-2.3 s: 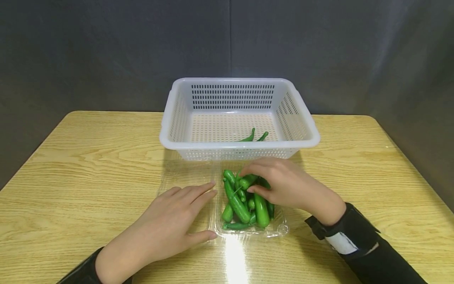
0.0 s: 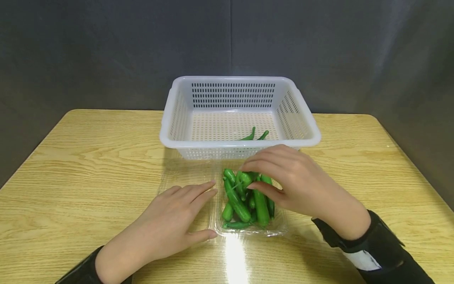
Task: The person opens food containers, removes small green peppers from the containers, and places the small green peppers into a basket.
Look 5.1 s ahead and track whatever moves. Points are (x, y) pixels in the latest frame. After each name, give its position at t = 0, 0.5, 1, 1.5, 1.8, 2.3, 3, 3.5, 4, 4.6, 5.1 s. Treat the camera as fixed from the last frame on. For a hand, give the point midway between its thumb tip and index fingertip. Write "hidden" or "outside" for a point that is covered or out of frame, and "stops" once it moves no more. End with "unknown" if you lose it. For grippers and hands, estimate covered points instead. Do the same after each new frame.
small green pepper with thin stem: (248, 178) (258, 167) (268, 150) (276, 137) (277, 137) (278, 136) (281, 134) (272, 137) hidden hidden hidden
right hand: (245, 177) (253, 166) (263, 150) (271, 139) (272, 138) (272, 137) (275, 135) stops

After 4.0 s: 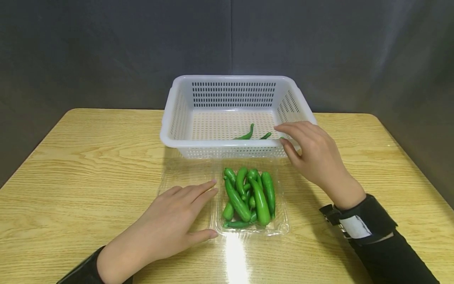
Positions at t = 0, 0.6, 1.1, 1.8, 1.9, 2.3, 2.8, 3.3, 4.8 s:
right hand: (276, 135) (281, 133) (279, 135) (266, 150) (265, 153) (258, 163) (252, 177) (252, 187) (251, 198)

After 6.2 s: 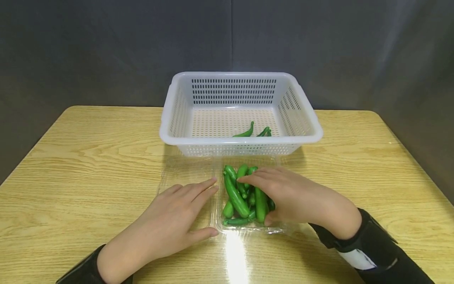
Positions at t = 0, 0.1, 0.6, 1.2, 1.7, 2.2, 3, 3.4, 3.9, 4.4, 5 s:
bunch of green peppers: (260, 201) (260, 201) (263, 201) (259, 199) (252, 203) (244, 190) (235, 193) (235, 197) (238, 199) (239, 196) (242, 190)
right hand: (252, 198) (252, 197) (256, 197) (256, 192) (256, 198) (253, 191) (240, 191) (233, 194) (235, 196) (236, 194) (236, 188)

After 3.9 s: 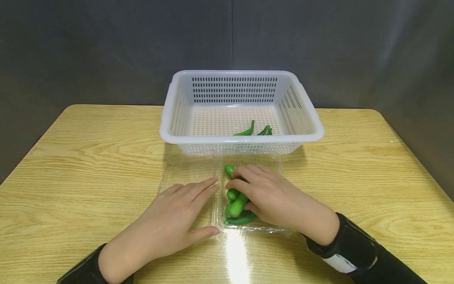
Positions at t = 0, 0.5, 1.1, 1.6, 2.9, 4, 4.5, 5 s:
bunch of green peppers: (238, 198) (239, 195) (243, 189) (246, 184) (270, 160) (281, 140) (283, 137) (286, 133)
right hand: (236, 195) (236, 193) (237, 187) (240, 182) (264, 157) (274, 139) (277, 136) (280, 133)

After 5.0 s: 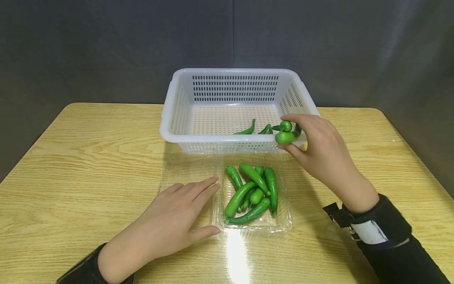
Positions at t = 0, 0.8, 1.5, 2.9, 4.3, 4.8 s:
bunch of green peppers: (287, 133) (260, 131) stops
right hand: (282, 132) (283, 130) (281, 130) (263, 154) (252, 171) (249, 174)

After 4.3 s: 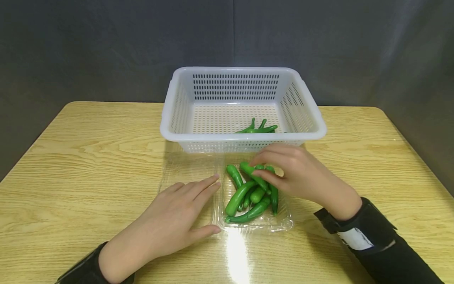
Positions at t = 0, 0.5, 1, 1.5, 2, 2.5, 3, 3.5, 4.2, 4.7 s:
slender green pepper: (255, 176) (255, 176) (255, 173) (255, 174) (255, 176) (255, 174) (254, 173) (252, 170) (251, 166) (248, 163)
right hand: (252, 170) (249, 173) (246, 173) (245, 174) (243, 176) (246, 174) (247, 172) (248, 170) (251, 165) (251, 162)

